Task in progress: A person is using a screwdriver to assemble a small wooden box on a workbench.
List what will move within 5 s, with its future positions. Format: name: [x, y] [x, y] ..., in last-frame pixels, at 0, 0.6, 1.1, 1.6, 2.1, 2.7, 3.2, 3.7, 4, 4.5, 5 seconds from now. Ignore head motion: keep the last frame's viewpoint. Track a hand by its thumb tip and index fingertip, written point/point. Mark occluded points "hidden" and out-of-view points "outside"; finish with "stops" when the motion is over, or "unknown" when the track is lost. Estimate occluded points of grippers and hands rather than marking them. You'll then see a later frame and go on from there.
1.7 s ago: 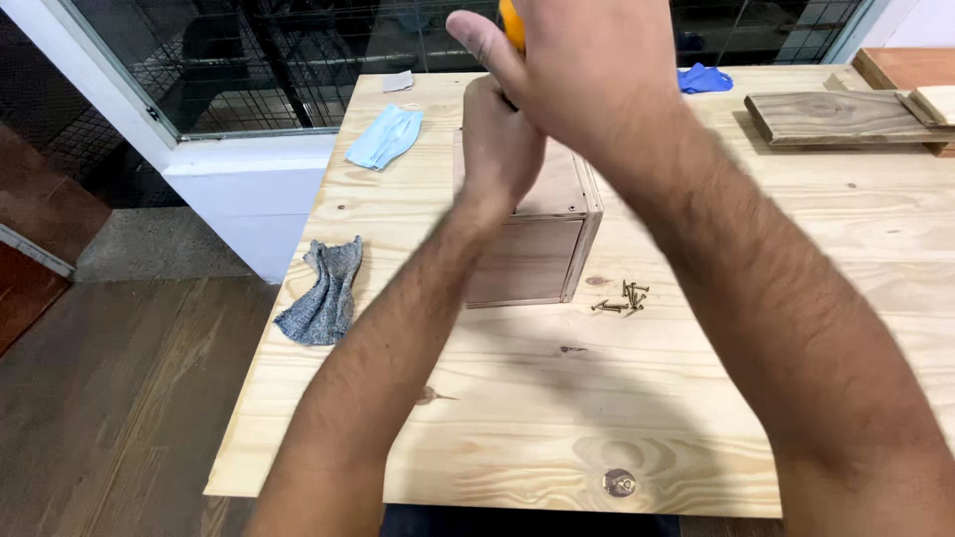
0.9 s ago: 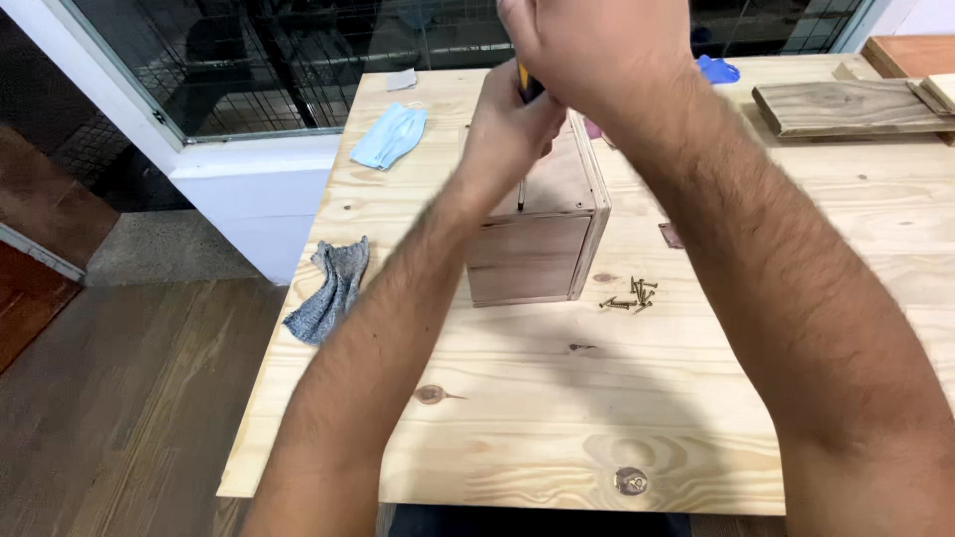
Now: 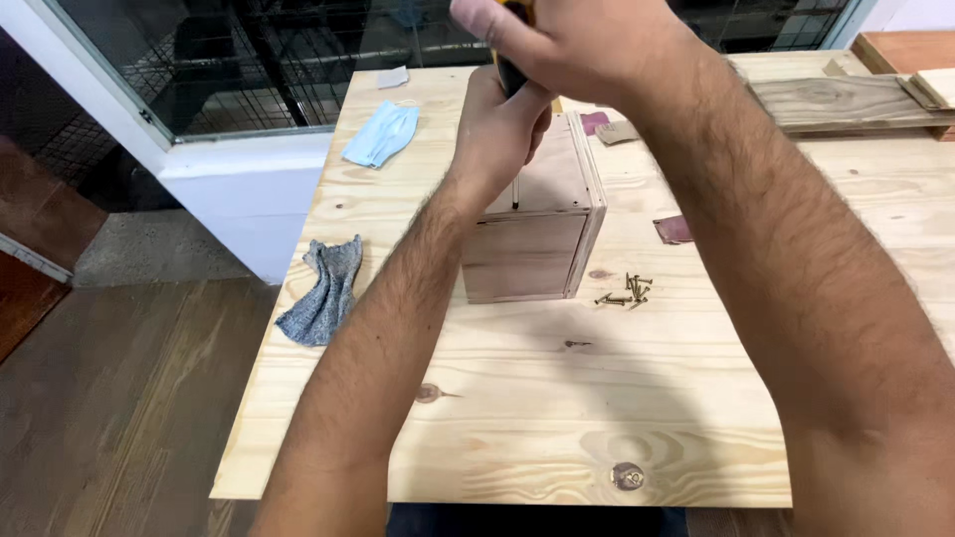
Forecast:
orange and black screwdriver: [515, 82] [526, 101] [503, 119] [500, 117] [496, 111] [679, 91] [649, 222] [636, 234] stops
left hand: [554, 85]/[528, 129] [527, 215]/[473, 136] [516, 228]/[480, 178] [520, 226]/[474, 166] [518, 224]/[479, 177] [515, 224]/[483, 180] [524, 222]/[482, 176] [509, 221]/[467, 173] [513, 219]/[468, 172] [482, 228]/[482, 198] [480, 228]/[482, 200]

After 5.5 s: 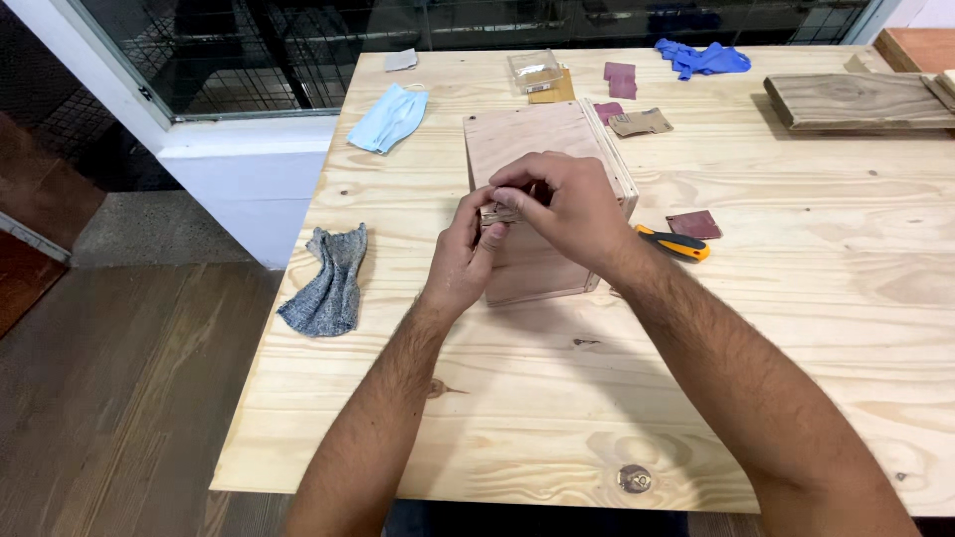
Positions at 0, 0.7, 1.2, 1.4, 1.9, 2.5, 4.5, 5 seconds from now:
orange and black screwdriver: [662, 240] [662, 240] [662, 240] [662, 240] [648, 235] [772, 83] [493, 76] [498, 75]
right hand: [500, 193]/[491, 180] [491, 203]/[505, 192] [482, 203]/[495, 193] [483, 196]/[504, 197] [666, 255]/[661, 230] outside outside/[497, 10] outside/[507, 13]

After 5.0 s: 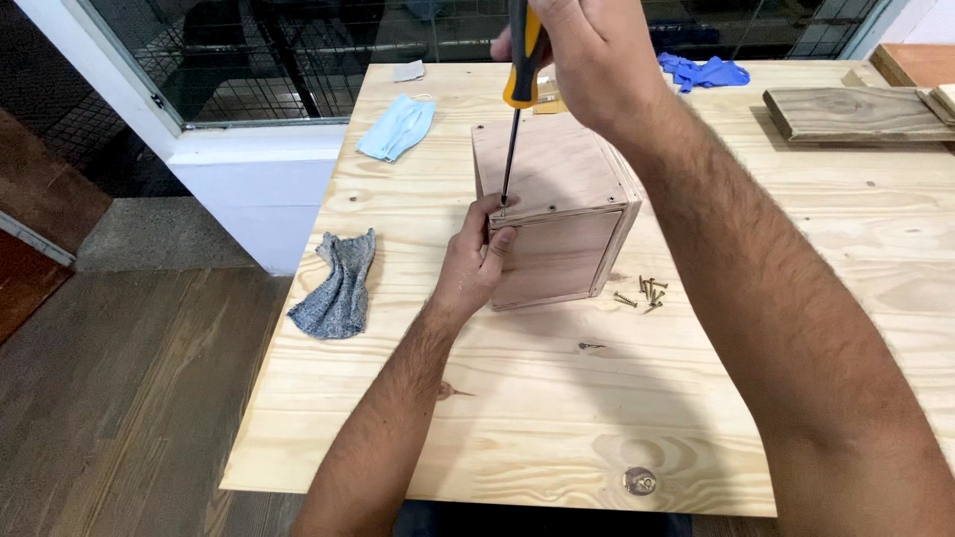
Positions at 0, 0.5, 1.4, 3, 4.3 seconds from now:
right hand: outside/[521, 29] [501, 0]/[507, 28] [493, 38]/[540, 38] outside/[541, 14] [508, 13]/[506, 27]

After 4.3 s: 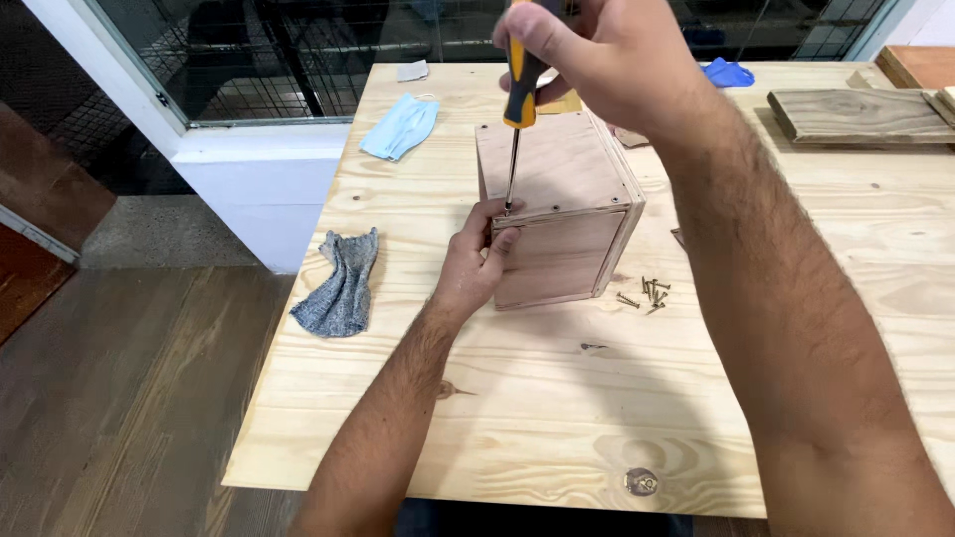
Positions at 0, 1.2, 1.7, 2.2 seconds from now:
orange and black screwdriver: [521, 101] [523, 76] [516, 82] [510, 80]
left hand: [513, 228]/[514, 206] [563, 81]/[532, 94] [549, 93]/[529, 104] [552, 102]/[523, 94]
right hand: [514, 13]/[512, 27] [528, 25]/[530, 31] [494, 38]/[532, 44] unknown

